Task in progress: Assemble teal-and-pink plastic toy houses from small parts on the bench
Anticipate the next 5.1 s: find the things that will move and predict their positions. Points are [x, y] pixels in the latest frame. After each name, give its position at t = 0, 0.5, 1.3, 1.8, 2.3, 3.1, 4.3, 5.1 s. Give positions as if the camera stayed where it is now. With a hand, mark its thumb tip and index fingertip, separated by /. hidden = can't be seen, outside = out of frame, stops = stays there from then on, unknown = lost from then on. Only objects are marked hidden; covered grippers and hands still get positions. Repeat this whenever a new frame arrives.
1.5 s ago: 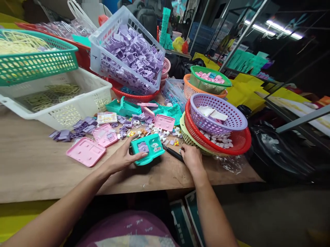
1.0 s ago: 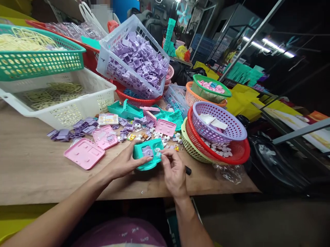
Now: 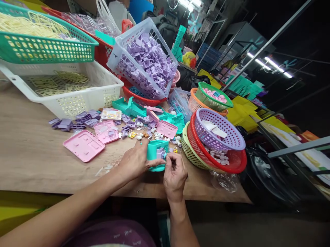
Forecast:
teal toy house with stickers: [158, 155] [157, 158] [143, 157] [133, 156] [128, 153] stops
left hand: [163, 160]/[149, 141] [160, 162]/[149, 150] [145, 171]/[142, 155] [122, 175]/[129, 145] [69, 86]/[75, 86] [79, 99]/[75, 98] [77, 92]/[74, 91] unknown
right hand: [169, 158]/[166, 158] [168, 163]/[162, 161] [150, 175]/[144, 171] [127, 175]/[121, 174] [88, 90]/[84, 91] [92, 101]/[92, 98] [89, 86]/[93, 87] [80, 86]/[87, 90]

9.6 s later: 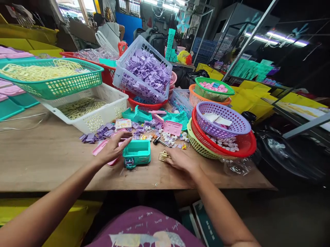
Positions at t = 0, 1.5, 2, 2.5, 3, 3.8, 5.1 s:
teal toy house with stickers: [137, 153] [148, 157] [149, 157] [146, 160] [146, 155] stops
yellow plastic lattice piece: [164, 156] [143, 138] [154, 132] [146, 151] [144, 151] [149, 152] [149, 152]
yellow plastic ladder piece: [125, 139] [148, 154] stops
left hand: [132, 138]/[134, 134] [144, 145]/[146, 144] [140, 151]/[142, 150] [142, 149]/[142, 151] [128, 128]/[130, 125] [138, 131]/[139, 120] [177, 114]/[175, 112]
right hand: [167, 158]/[166, 156] [145, 142]/[142, 137] [152, 130]/[150, 129] [145, 151]/[149, 151] [148, 149]/[147, 148] [134, 130]/[142, 120] [210, 109]/[203, 116]

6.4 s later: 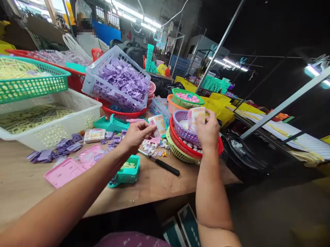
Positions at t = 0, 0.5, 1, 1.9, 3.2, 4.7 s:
teal toy house with stickers: [126, 171] [126, 171] [126, 171] [127, 169] [123, 186] [118, 176]
pink toy house roof lid: [156, 140] [156, 140] [156, 140] [150, 138] [127, 175] [117, 162]
small sticker packet: [158, 125] [129, 144] [118, 157] hidden hidden hidden
bunch of sticker packets: [196, 118] [189, 127] stops
left hand: [159, 127]/[150, 132] [128, 139]/[123, 141] [113, 151]/[109, 161] [122, 159]/[120, 154] [120, 163]/[120, 153] [119, 162]/[118, 151]
right hand: [196, 117]/[203, 111] [135, 147]/[130, 143] [132, 158]/[129, 159] [157, 133]/[154, 131] [128, 176]/[124, 157] [126, 153]/[122, 147]

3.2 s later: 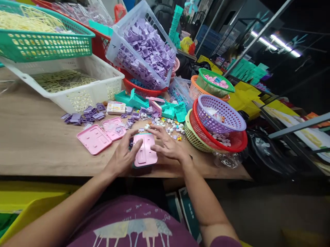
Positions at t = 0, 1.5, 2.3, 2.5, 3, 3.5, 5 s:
teal toy house with stickers: [142, 158] [136, 148] [139, 143] [156, 149] [155, 150] [155, 154] [158, 156]
pink toy house roof lid: [145, 150] [140, 136] [162, 137] [168, 143] [161, 147] [162, 146] [157, 146]
left hand: [142, 137]/[140, 128] [140, 136]/[138, 125] [139, 151]/[127, 131] [155, 174]/[149, 149] [151, 132]/[159, 133] [159, 137]/[161, 134] [163, 160]/[160, 129]
right hand: [148, 150]/[145, 132] [146, 129]/[143, 123] [162, 141]/[168, 133] [168, 148]/[174, 141] [154, 153]/[170, 142] [158, 157]/[168, 142] [159, 150]/[158, 134]

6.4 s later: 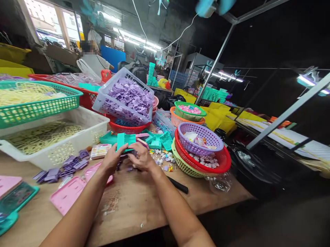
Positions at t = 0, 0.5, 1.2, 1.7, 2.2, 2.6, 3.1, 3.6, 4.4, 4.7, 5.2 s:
teal house half shell: [126, 141] [124, 181] [123, 172] [125, 177] [133, 179] [139, 180] [142, 184] [147, 184] [150, 187] [145, 184] [137, 194]
teal house half with window recesses: [156, 141] [152, 142] [154, 188] [157, 183] [155, 187] [156, 188] [155, 185] [157, 186] [158, 188] [152, 186] [143, 198]
left hand: [126, 142]/[127, 144] [125, 194]/[124, 175] [130, 183]/[127, 159] [114, 175]/[122, 166] [129, 192]/[133, 159] [142, 201]/[139, 162] [148, 203]/[142, 164] [140, 192]/[143, 164] [144, 188]/[144, 165] [146, 190]/[141, 167] [142, 205]/[140, 179]
right hand: [131, 152]/[128, 148] [155, 145]/[154, 146] [161, 180]/[165, 174] [150, 202]/[166, 161] [148, 217]/[170, 165] [147, 224]/[167, 166] [147, 219]/[169, 166] [155, 208]/[166, 166] [160, 199]/[166, 168] [152, 196]/[165, 168] [129, 202]/[130, 179]

